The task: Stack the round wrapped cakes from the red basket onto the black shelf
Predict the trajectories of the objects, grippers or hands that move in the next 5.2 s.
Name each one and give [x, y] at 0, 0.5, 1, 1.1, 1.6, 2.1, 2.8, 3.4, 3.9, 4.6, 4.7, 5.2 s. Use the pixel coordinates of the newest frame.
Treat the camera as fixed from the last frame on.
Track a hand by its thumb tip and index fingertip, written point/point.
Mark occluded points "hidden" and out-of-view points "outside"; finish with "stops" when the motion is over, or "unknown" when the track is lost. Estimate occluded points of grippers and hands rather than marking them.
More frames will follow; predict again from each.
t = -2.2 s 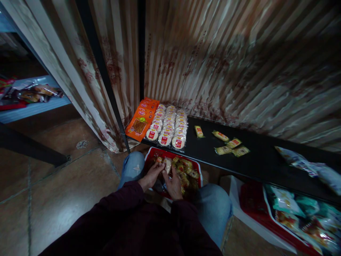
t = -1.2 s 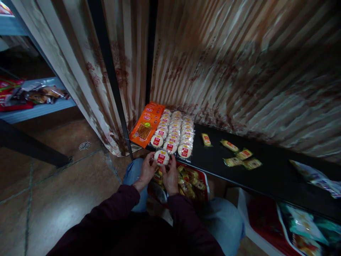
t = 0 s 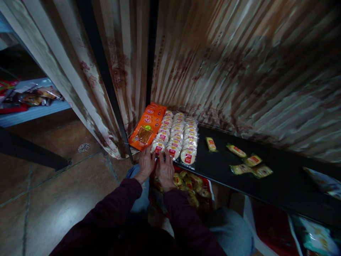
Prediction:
left hand: [153, 153]/[153, 146] [155, 157]/[159, 150] [159, 155]/[159, 147] [159, 154]/[160, 146] [159, 153]/[161, 145] [160, 152]/[161, 144] [160, 151]/[161, 143] [160, 151]/[162, 142] [160, 150]/[161, 142] stops
right hand: [161, 161]/[159, 151] [161, 162]/[159, 151] [174, 154]/[179, 145] stops

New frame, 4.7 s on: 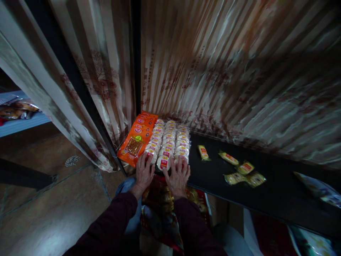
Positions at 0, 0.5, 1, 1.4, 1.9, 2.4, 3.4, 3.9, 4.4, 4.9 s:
left hand: [152, 165]/[151, 155] [153, 163]/[153, 155] [153, 164]/[153, 155] [151, 164]/[151, 155] [157, 196]/[162, 192] [161, 215]/[158, 201] [150, 213]/[151, 204] [151, 216]/[152, 210] stops
right hand: [166, 167]/[171, 157] [166, 166]/[171, 156] [166, 166]/[171, 156] [167, 167]/[171, 157] [167, 199]/[164, 187] [175, 211]/[181, 201] [173, 219]/[170, 204] [183, 220]/[186, 211] [181, 219]/[183, 215] [181, 218]/[182, 215]

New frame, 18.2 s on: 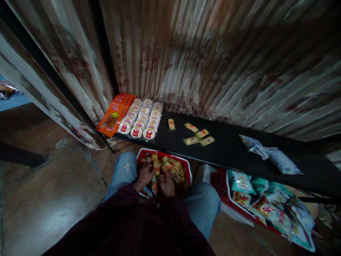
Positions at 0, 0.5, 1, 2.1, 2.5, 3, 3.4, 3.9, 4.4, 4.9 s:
small yellow snack packet with red label: [156, 164] [158, 166] [161, 165] [166, 162] [165, 163] [164, 163] [164, 164] [162, 165] [167, 152] [169, 141]
left hand: [153, 170]/[153, 167] [155, 169]/[159, 163] [156, 170]/[160, 162] [162, 165]/[163, 161] [163, 166]/[164, 164] [163, 166]/[161, 164] [162, 166]/[161, 166] [160, 168]/[160, 168] [167, 157]/[164, 156] [166, 149]/[166, 145]
right hand: [162, 176]/[161, 171] [160, 175]/[159, 169] [163, 173]/[163, 165] [169, 170]/[168, 163] [166, 171]/[166, 164] [165, 171]/[167, 165] [165, 172]/[166, 167] [165, 174]/[165, 168] [169, 160]/[168, 155] [169, 146]/[170, 143]

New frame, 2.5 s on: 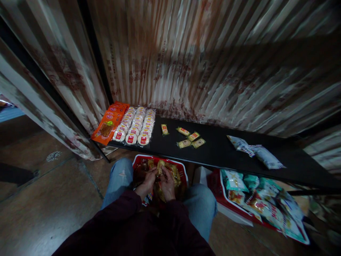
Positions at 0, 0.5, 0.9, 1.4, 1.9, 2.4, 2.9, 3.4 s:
small yellow snack packet with red label: [160, 166] [159, 167] [159, 168] [157, 168] [161, 156] [163, 145] [163, 138] [160, 125]
left hand: [158, 170]/[159, 168] [158, 170]/[156, 169] [157, 170]/[156, 171] [155, 172]/[155, 172] [161, 160]/[158, 160] [160, 153]/[160, 149] [159, 146]/[161, 141] [159, 135]/[161, 129]
right hand: [161, 175]/[161, 168] [160, 174]/[162, 169] [160, 175]/[161, 171] [161, 177]/[160, 172] [163, 163]/[163, 159] [162, 150]/[164, 147] [163, 143]/[164, 140] [161, 130]/[161, 128]

